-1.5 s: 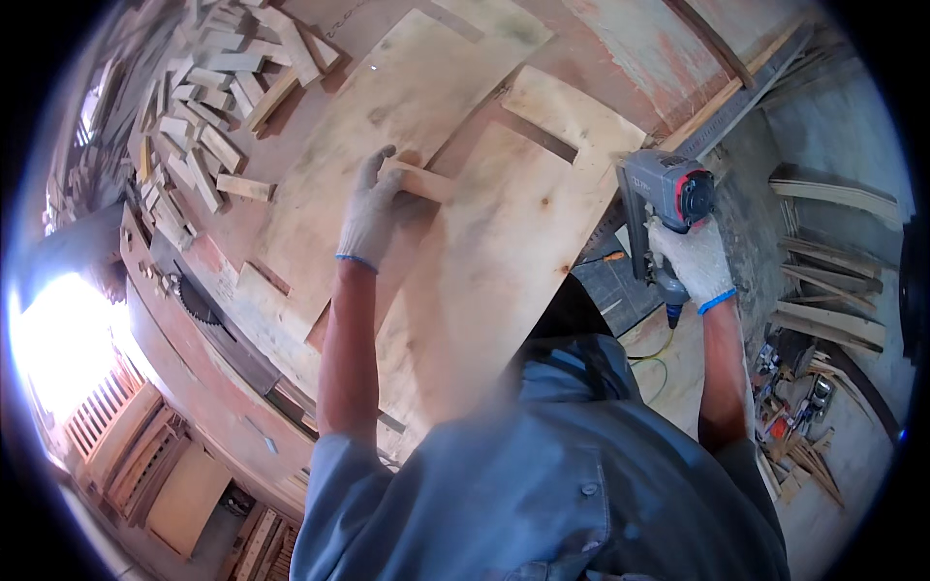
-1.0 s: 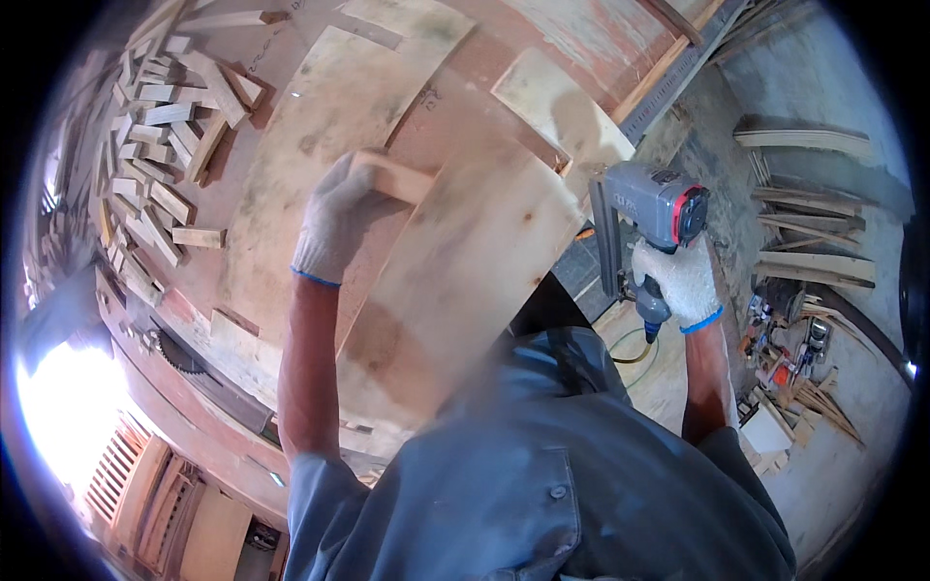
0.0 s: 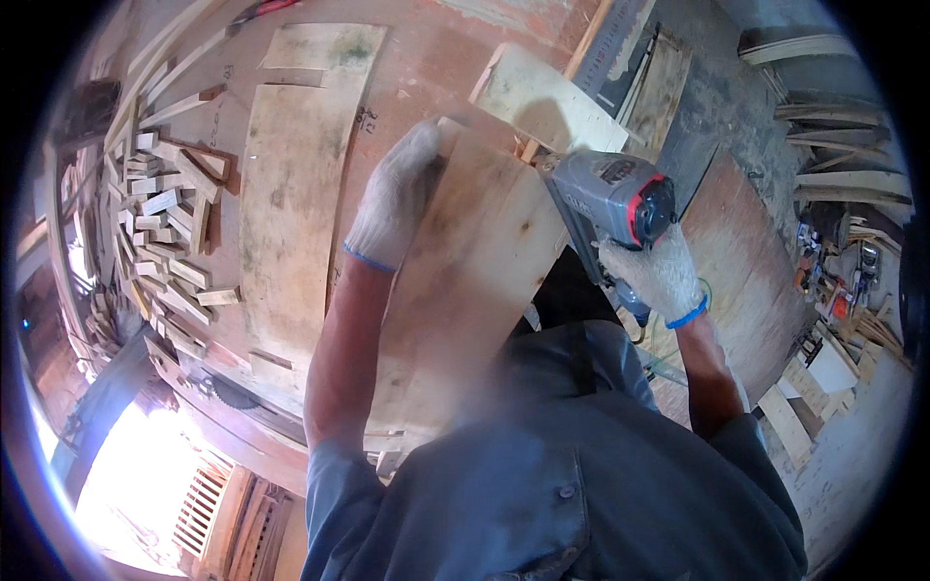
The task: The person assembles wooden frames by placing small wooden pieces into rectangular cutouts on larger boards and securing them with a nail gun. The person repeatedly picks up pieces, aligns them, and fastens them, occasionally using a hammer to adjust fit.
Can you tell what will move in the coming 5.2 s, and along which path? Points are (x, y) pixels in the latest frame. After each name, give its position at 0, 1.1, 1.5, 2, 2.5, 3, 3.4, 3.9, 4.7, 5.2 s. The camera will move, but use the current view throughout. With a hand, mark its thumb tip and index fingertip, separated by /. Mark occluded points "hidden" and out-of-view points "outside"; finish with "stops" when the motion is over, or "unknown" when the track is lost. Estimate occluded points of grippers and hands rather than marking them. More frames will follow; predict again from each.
gray and red pneumatic nail gun: (610, 203) (686, 271) (636, 251) (642, 255) (628, 244) (632, 247) (633, 246) (629, 245) (667, 269) (628, 266)
slotted plywood panel with knots: (480, 247) (473, 267) (472, 274) (476, 274) (477, 277) (480, 277) (479, 278) (476, 272) (465, 278) (487, 275)
short wooden block: (450, 134) (446, 156) (440, 158) (440, 156) hidden hidden hidden hidden (482, 165) hidden
left hand: (432, 129)/(456, 123) (460, 173)/(454, 145) (461, 172)/(455, 148) (461, 168)/(460, 151) (458, 168)/(462, 155) (457, 174)/(460, 155) (456, 171)/(459, 154) (458, 167)/(461, 153) (447, 169)/(449, 152) (457, 168)/(464, 153)
right hand: (602, 247)/(608, 215) (659, 305)/(666, 290) (622, 281)/(623, 275) (624, 289)/(627, 284) (610, 273)/(612, 280) (614, 283)/(615, 273) (613, 281)/(616, 269) (612, 276)/(616, 280) (649, 308)/(658, 288) (609, 327)/(616, 285)

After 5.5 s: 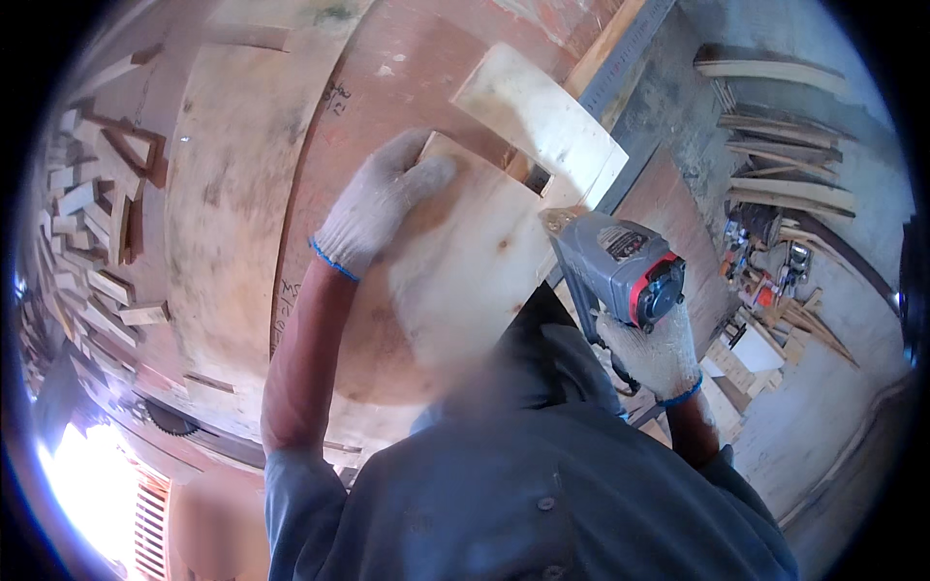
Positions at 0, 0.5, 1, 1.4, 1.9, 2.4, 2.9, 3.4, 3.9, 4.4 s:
gray and red pneumatic nail gun: (616, 269) (610, 257) (628, 265) (625, 239) (623, 226) (622, 224) (616, 202) (560, 111) (591, 160) (582, 121)
slotted plywood panel with knots: (455, 261) (462, 269) (500, 299) (484, 309) (478, 307) (472, 311) (317, 371) (323, 400) (324, 372) (324, 372)
narrow wooden slat: (105, 77) (105, 77) (105, 77) (105, 77) (105, 77) (105, 77) (105, 77) (105, 77) (96, 87) (191, 126)
left hand: (451, 164)/(449, 147) (457, 161)/(458, 149) (527, 183)/(513, 147) (482, 189)/(471, 162) (434, 298)/(414, 304) (427, 298)/(411, 300) (298, 374)/(287, 385) (288, 346)/(270, 313) (165, 48)/(162, 48) (241, 359)/(242, 359)
right hand: (597, 318)/(611, 291) (588, 308)/(603, 276) (605, 310)/(616, 287) (600, 288)/(606, 270) (595, 280)/(615, 253) (604, 278)/(606, 258) (602, 280)/(600, 239) (558, 192)/(561, 168) (565, 240)/(569, 197) (574, 202)/(559, 174)

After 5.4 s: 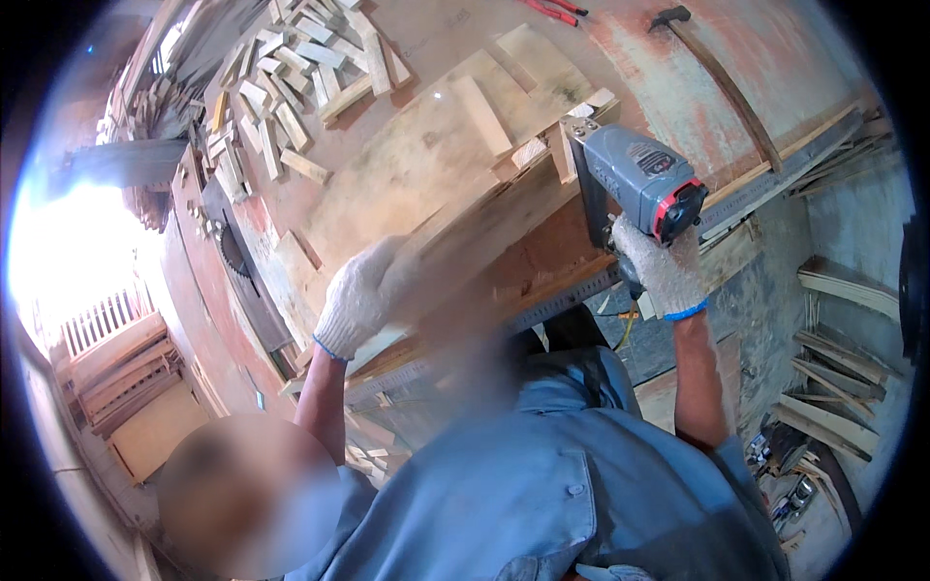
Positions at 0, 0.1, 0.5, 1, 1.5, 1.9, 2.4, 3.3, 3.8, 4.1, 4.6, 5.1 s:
gray and red pneumatic nail gun: (639, 180) (640, 182) (648, 185) (656, 181) (672, 173) (668, 173) (654, 161) (450, 314) (418, 336) (421, 328) (427, 319) (409, 260)
slotted plywood panel with knots: (458, 261) (459, 267) (464, 272) (450, 265) (408, 300) (412, 304) (439, 275) (451, 394) (454, 408) (457, 406) (467, 391) (470, 351)
short wooden block: (561, 154) (561, 155) (568, 156) (572, 155) (560, 173) (560, 174) (561, 155) hidden hidden hidden hidden hidden
left hand: (406, 263)/(405, 242) (417, 261)/(416, 245) (432, 253)/(424, 254) (439, 253)/(429, 255) (457, 256)/(430, 256) (458, 254)/(431, 253) (439, 246)/(416, 243) (427, 385)/(433, 386) (426, 381)/(442, 389) (430, 395)/(445, 397) (432, 459)/(440, 463) (442, 375)/(458, 383)
right hand: (612, 227)/(622, 207) (614, 228)/(625, 202) (625, 225)/(628, 212) (631, 228)/(632, 214) (646, 218)/(649, 234) (644, 216)/(647, 234) (637, 203)/(632, 211) (472, 363)/(477, 344) (436, 374)/(449, 365) (444, 360)/(447, 351) (455, 354)/(451, 338) (434, 292)/(451, 277)

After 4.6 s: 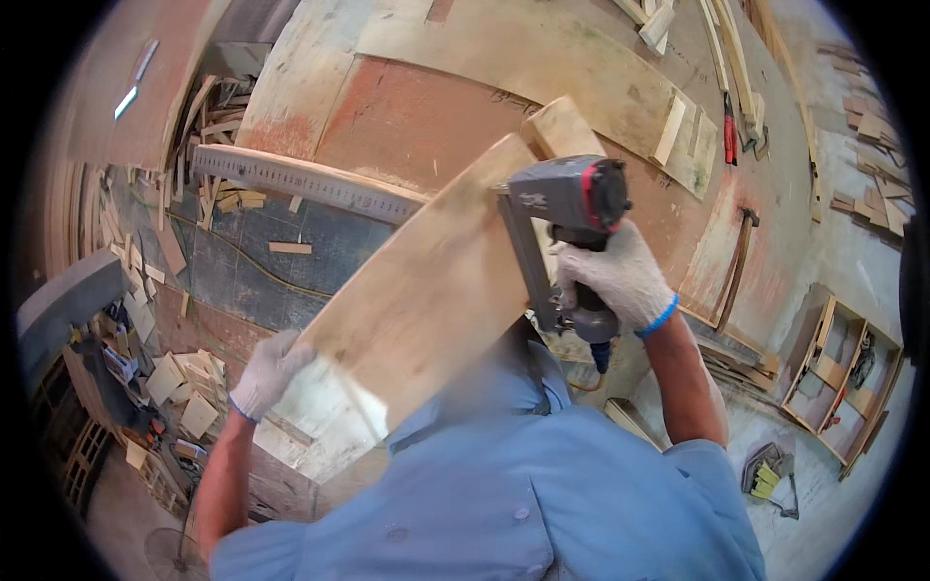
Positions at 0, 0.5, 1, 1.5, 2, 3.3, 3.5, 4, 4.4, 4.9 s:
gray and red pneumatic nail gun: (567, 199) (637, 154) (598, 124) (567, 160) (574, 159) (499, 260) (491, 272) (497, 274) (624, 296) (658, 336)
slotted plywood panel with knots: (429, 290) (498, 252) (497, 264) (485, 270) (480, 277) (479, 270) (481, 257) (483, 255) (498, 260) (531, 208)
left hand: (313, 346)/(302, 354) (429, 252)/(411, 272) (440, 246)/(426, 273) (439, 248)/(424, 268) (403, 304)/(399, 307) (375, 263)/(388, 271) (343, 288)/(374, 296) (336, 303)/(374, 295) (381, 243)/(378, 228) (483, 133)/(454, 151)
right hand: (567, 256)/(561, 236) (628, 197)/(626, 198) (595, 165)/(602, 175) (561, 203)/(571, 210) (567, 207)/(571, 207) (503, 317)/(500, 295) (491, 325)/(491, 304) (495, 327)/(496, 321) (600, 328)/(600, 331) (637, 354)/(635, 360)

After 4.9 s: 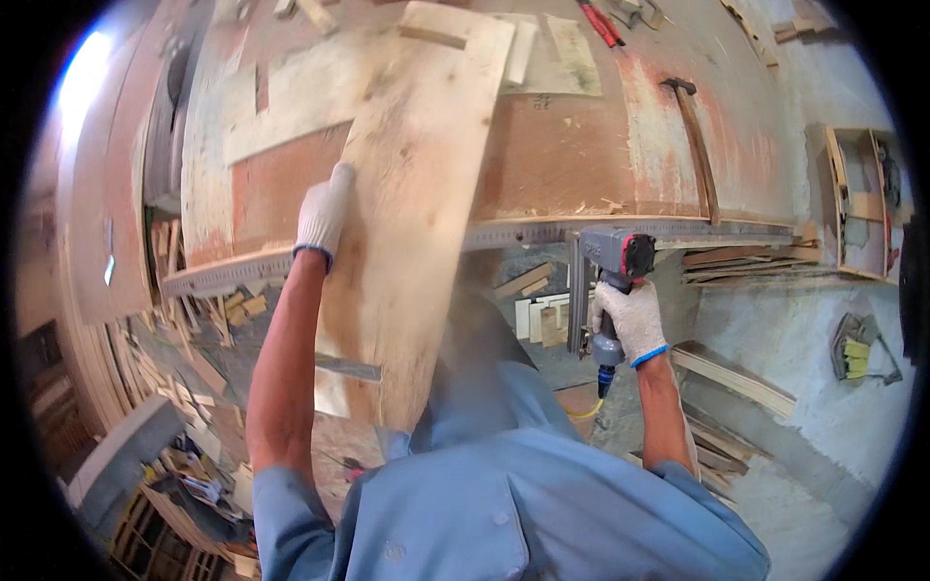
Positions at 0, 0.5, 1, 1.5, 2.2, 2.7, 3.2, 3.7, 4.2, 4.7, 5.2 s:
gray and red pneumatic nail gun: (613, 259) (655, 244) (656, 238) (665, 249) (667, 260) (670, 274) (675, 279) (673, 241) (672, 236) stops
slotted plywood panel with knots: (407, 203) (518, 162) (553, 134) (553, 146) stops
pale wooden block: hidden hidden outside outside outside outside outside (392, 79) (396, 89) (405, 155) (398, 193)
left hand: (342, 167)/(342, 193) (484, 86)/(467, 117) (502, 82)/(475, 91) outside outside outside outside (352, 95)/(344, 96) (355, 103)/(357, 108) (351, 177)/(363, 151) (343, 198)/(351, 170)
right hand: (597, 290)/(600, 297) (640, 268)/(637, 290) (638, 257)/(638, 265) (650, 265)/(653, 260) (649, 273)/(655, 267) (650, 287)/(659, 278) (651, 288)/(657, 282) (658, 253)/(655, 252) (656, 248)/(653, 246) stops

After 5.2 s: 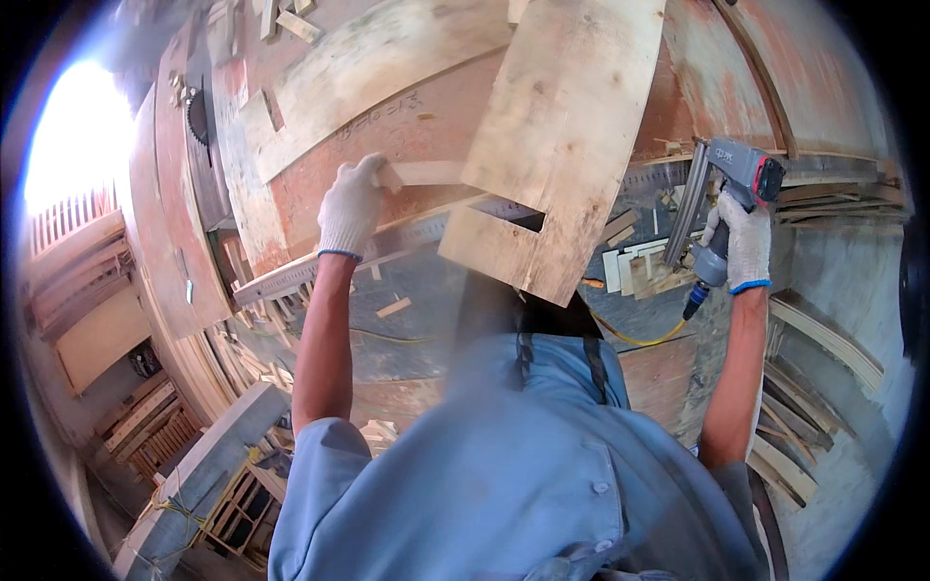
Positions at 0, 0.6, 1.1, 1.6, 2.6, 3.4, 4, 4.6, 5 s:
gray and red pneumatic nail gun: (743, 174) (637, 276) (632, 284) (639, 289) (640, 282) (642, 281) (669, 272) (678, 270) (662, 240)
slotted plywood panel with knots: (567, 102) (567, 102) (578, 106) (583, 114) (592, 118) (592, 117) (601, 102) stops
pale wooden block: (426, 173) (456, 172) hidden hidden hidden hidden hidden hidden hidden
left hand: (376, 189)/(377, 160) (456, 187)/(462, 156) (457, 154)/(477, 151) (469, 154)/(497, 161) (469, 149)/(491, 153) (467, 146)/(488, 155) (466, 136)/(491, 145) (465, 138)/(488, 148) (479, 163)/(487, 165)
right hand: (720, 194)/(717, 190) (629, 308)/(622, 313) (624, 322)/(606, 306) (628, 323)/(613, 311) (627, 317)/(619, 300) (628, 322)/(617, 306) (647, 320)/(650, 286) (649, 320)/(657, 285) (635, 295)/(644, 260)

